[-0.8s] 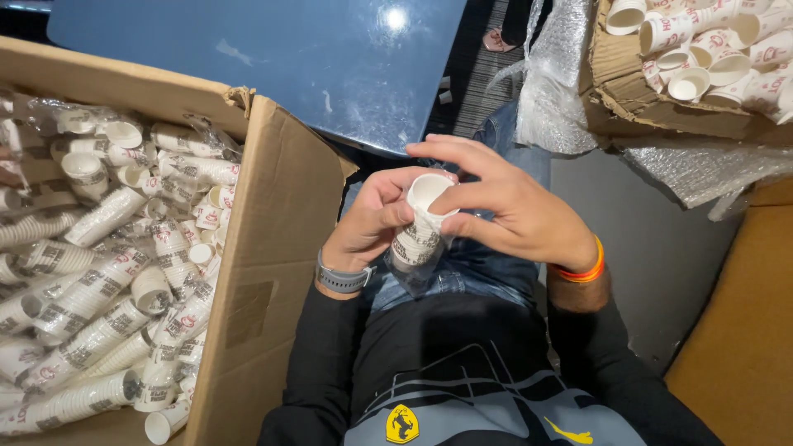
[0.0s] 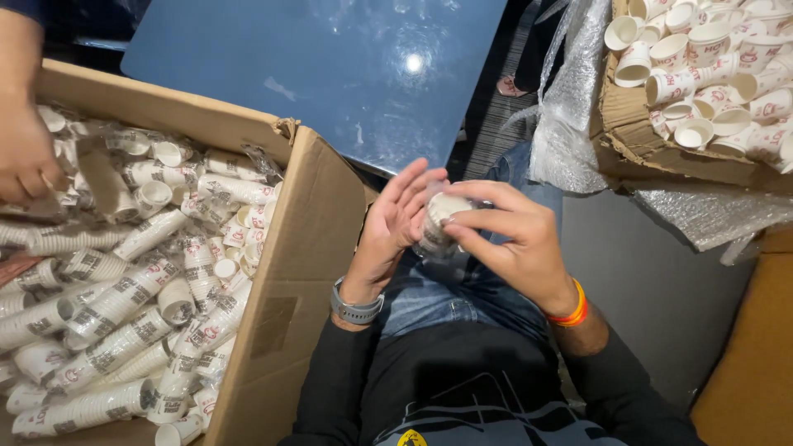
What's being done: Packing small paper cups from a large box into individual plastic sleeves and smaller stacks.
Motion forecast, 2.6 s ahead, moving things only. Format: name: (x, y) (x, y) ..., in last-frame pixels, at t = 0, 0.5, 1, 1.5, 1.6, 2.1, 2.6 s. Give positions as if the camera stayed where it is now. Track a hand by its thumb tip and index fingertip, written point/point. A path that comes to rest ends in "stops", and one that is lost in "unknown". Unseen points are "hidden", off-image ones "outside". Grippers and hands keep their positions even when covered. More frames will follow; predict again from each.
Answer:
stack of paper cups in a clear plastic sleeve: (441, 225) (435, 249) (438, 289) (459, 275) (432, 247) (417, 13) hidden
left hand: (415, 231)/(415, 159) (437, 220)/(448, 206) (422, 216)/(455, 202) (431, 219)/(446, 217) (407, 199)/(432, 201) (412, 162)/(377, 130) (420, 162)/(382, 122)
right hand: (451, 232)/(447, 216) (447, 224)/(453, 204) (428, 246)/(421, 212) (462, 205)/(465, 177) (457, 234)/(440, 205) (396, 51)/(432, 19) outside

